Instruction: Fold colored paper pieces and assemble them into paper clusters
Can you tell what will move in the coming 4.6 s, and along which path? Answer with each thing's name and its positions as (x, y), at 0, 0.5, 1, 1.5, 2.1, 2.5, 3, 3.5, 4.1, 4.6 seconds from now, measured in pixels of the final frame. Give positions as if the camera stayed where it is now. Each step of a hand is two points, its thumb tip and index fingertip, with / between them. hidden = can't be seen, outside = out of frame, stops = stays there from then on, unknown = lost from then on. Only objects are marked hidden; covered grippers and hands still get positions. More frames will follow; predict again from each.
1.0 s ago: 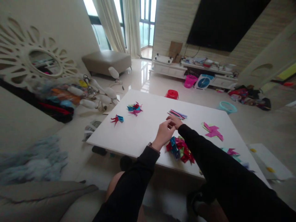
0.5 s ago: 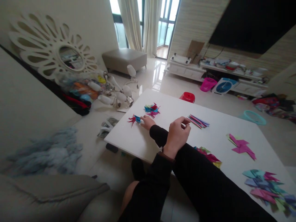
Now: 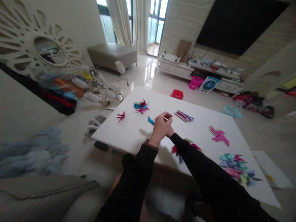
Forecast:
blue folded paper piece: (151, 121) (228, 149) (240, 146) (241, 148) (233, 150) (232, 149) (227, 149) (225, 150) (217, 144) (213, 145)
left hand: (170, 120)/(173, 118) (205, 148)/(204, 138) (212, 146)/(212, 140) (209, 144)/(212, 141) (208, 148)/(209, 148) (209, 148)/(210, 148) (208, 150)/(213, 146) (207, 148)/(211, 144) (205, 144)/(209, 144) (203, 145)/(207, 145)
right hand: (164, 124)/(163, 128) (212, 148)/(212, 149) (215, 148)/(217, 144) (215, 148)/(216, 143) (213, 150)/(214, 145) (215, 150)/(215, 145) (216, 151)/(213, 147) (214, 151)/(213, 144) (210, 148)/(208, 143) (208, 149)/(209, 142)

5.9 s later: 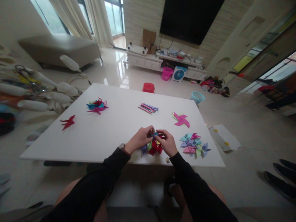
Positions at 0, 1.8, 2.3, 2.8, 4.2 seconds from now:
blue folded paper piece: (155, 134) (148, 148) stops
red folded paper piece: (68, 123) (68, 123) (68, 123) hidden (157, 134)
left hand: (153, 138)/(155, 135) (135, 135)/(133, 133) unknown
right hand: (155, 135)/(155, 132) (160, 140)/(158, 140) (160, 141)/(158, 143) (157, 140)/(155, 142) (161, 135)/(159, 133)

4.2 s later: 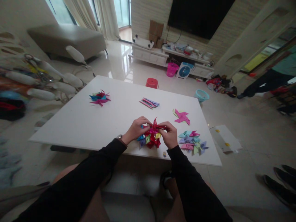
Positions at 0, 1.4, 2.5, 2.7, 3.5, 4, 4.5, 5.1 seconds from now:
red folded paper piece: (154, 126) (155, 129) (155, 127) (156, 126) (170, 124) (178, 133) (180, 137) (179, 136)
left hand: (150, 126)/(152, 126) (152, 128)/(154, 127) (156, 132)/(157, 127) (155, 133)/(157, 126) (154, 131)/(154, 118) (151, 128)/(152, 121) (148, 126)/(150, 121) (128, 117)/(129, 114)
right hand: (158, 128)/(157, 127) (157, 128)/(158, 127) (156, 129)/(156, 127) (157, 129)/(156, 128) (171, 125)/(171, 125) (182, 134)/(181, 134) (184, 137)/(183, 136) (175, 132)/(175, 131)

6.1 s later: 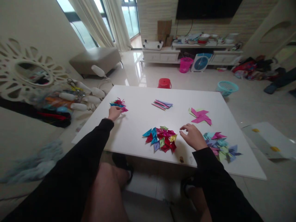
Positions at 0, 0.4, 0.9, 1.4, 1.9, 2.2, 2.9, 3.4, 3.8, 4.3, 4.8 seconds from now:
pink folded paper piece: (142, 122) (166, 134) (168, 135) (167, 132) (167, 131) (168, 131) (167, 132) (166, 133) (167, 133) (184, 132) (236, 136)
right hand: (181, 131)/(180, 131) (177, 133)/(177, 136) (169, 138)/(167, 137) (171, 134)/(169, 135) (170, 135)/(168, 135) (171, 135)/(168, 136) (170, 135)/(167, 136) (170, 136)/(166, 136) (171, 135)/(169, 136) (188, 134)/(186, 134) (244, 139)/(243, 139)

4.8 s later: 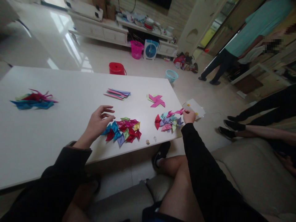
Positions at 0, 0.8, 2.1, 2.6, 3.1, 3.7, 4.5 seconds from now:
blue folded paper piece: (43, 105) (43, 105) (43, 105) (43, 105) (38, 106) (101, 125) (126, 116)
left hand: (115, 117)/(113, 108) (113, 118)/(114, 114) (102, 123)/(107, 119) (80, 134)/(85, 131) (44, 136)/(52, 135) (72, 123)/(79, 124) (125, 116)/(126, 112)

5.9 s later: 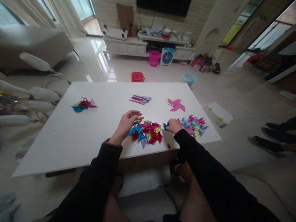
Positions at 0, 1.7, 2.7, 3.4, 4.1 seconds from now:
blue folded paper piece: (165, 126) (161, 133) (161, 133) (161, 133) hidden
dark red folded paper piece: (85, 103) (90, 103) (142, 123) (147, 126) (150, 126)
left hand: (140, 117)/(140, 114) (93, 104)/(95, 102) (141, 121)/(145, 120) (144, 124)/(146, 124) (149, 127)/(150, 125)
right hand: (168, 128)/(168, 127) (158, 127)/(159, 129) (159, 126)/(160, 127) (157, 124)/(157, 125) (155, 126)/(153, 126)

